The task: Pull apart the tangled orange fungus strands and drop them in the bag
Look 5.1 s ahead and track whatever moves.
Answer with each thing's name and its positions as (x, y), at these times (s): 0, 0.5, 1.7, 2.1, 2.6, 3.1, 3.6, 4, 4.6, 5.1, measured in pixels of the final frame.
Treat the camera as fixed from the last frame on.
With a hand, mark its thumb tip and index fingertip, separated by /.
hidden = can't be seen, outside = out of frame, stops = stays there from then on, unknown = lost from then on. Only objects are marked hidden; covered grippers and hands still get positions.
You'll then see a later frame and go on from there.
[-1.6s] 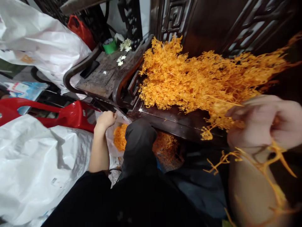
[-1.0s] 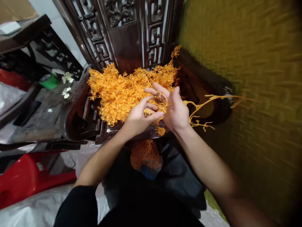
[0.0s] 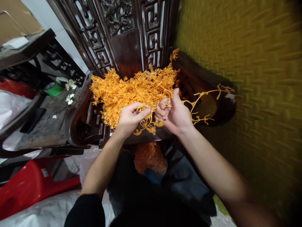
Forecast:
orange branching fungus stem: (184, 108) (188, 102) (212, 104) (199, 102) (191, 105) (196, 107) (193, 104) (194, 109) (206, 103) (207, 141)
left hand: (153, 110)/(149, 110) (161, 127)/(163, 124) (113, 98)/(117, 104) (138, 103)/(144, 102) (164, 116)/(156, 118) (102, 88)/(104, 97) (147, 105)/(147, 109) (166, 117)/(158, 128) (153, 124)/(159, 128) (133, 110)/(139, 111)
right hand: (178, 83)/(164, 108) (160, 106)/(178, 106) (175, 93)/(194, 101) (168, 99)/(185, 107) (162, 104)/(181, 112) (159, 110)/(181, 113) (166, 101)/(183, 110) (168, 95)/(180, 110) (176, 89)/(192, 98) (187, 169)/(162, 148)

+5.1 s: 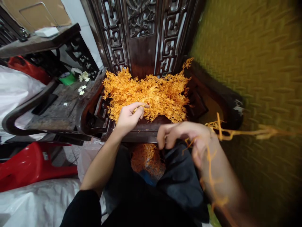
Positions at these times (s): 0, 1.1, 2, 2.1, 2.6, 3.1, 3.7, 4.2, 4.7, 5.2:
small orange fungus sprig: (141, 107) (162, 107) (214, 88) (169, 104) (158, 121) (151, 141) (146, 156) hidden hidden hidden
left hand: (145, 106)/(149, 108) (155, 107)/(155, 117) (156, 116)/(156, 122) (154, 107)/(156, 112) (137, 91)/(137, 95) (159, 110)/(153, 118) (112, 88)/(115, 100) unknown
right hand: (193, 164)/(169, 144) (166, 106)/(170, 119) (194, 96)/(183, 107) (169, 107)/(170, 118) (153, 124)/(161, 137) (150, 131)/(157, 138) (144, 158)/(150, 160) (157, 156)/(157, 156) (151, 104)/(151, 94) (163, 90)/(162, 89)

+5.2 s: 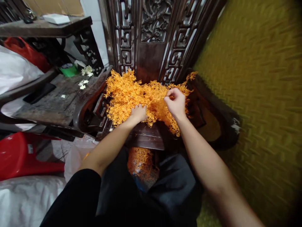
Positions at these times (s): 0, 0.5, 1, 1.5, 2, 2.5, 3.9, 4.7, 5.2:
bushy orange fungus branch: (166, 110) (250, 63) (160, 97) (161, 103) (164, 108) (193, 107) (157, 118) (152, 130) (152, 130)
left hand: (148, 117)/(146, 107) (149, 117)/(147, 108) (153, 99)/(153, 94) (159, 108)/(157, 104) (145, 108)/(158, 89) (160, 108)/(159, 105) (168, 109)/(169, 93) (162, 106)/(158, 105) (152, 101)/(158, 102)
right hand: (166, 98)/(166, 97) (211, 85)/(203, 77) (156, 115)/(157, 111) (159, 106)/(167, 99) (189, 105)/(184, 93) (190, 97)/(181, 85) (161, 104)/(167, 102) (160, 110)/(161, 112) (157, 109)/(161, 102)

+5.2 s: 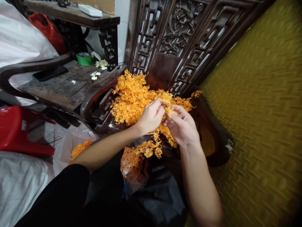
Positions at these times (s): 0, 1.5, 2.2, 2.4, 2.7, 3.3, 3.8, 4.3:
bushy orange fungus branch: (157, 132) (150, 129) (154, 131) (150, 132) (151, 129) (158, 119) (170, 135) (190, 123)
left hand: (162, 105)/(167, 108) (169, 101)/(163, 105) (161, 94)/(160, 105) (154, 91)/(156, 103) (154, 90)/(155, 102) (160, 96)/(158, 103) (170, 107)/(173, 101) (188, 125)/(198, 125)
right hand: (168, 113)/(170, 109) (159, 109)/(163, 109) (166, 103)/(162, 108) (168, 101)/(165, 114) (166, 101)/(165, 114) (158, 107)/(161, 107) (172, 103)/(173, 111) (197, 98)/(199, 111)

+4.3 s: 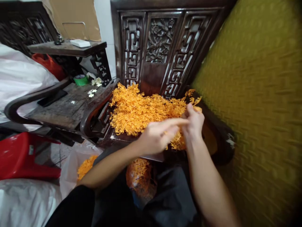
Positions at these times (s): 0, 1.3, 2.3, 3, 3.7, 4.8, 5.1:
bushy orange fungus branch: (184, 123) (161, 137) (166, 137) (161, 136) (172, 131) (151, 115) (152, 118)
left hand: (175, 127)/(186, 125) (158, 112)/(152, 114) (149, 115)/(143, 116) (142, 95)/(139, 104) (148, 101)/(146, 110) (148, 104)/(148, 108) (152, 108)/(153, 105)

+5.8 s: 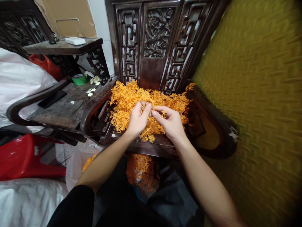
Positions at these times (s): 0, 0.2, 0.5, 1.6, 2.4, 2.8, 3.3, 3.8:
bushy orange fungus branch: (150, 123) (152, 127) (158, 138) (154, 135) (154, 136) (160, 128) (163, 129) (154, 135)
left hand: (152, 104)/(150, 107) (156, 108)/(153, 111) (162, 116)/(160, 117) (162, 116)/(158, 122) (146, 103)/(148, 106) (158, 109)/(152, 109) (156, 113)/(154, 114) (162, 119)/(159, 126)
right hand: (152, 112)/(151, 111) (157, 106)/(157, 111) (158, 107)/(159, 111) (160, 109)/(163, 115) (163, 106)/(159, 110) (158, 109)/(161, 120) (158, 111)/(160, 118) (167, 102)/(166, 108)

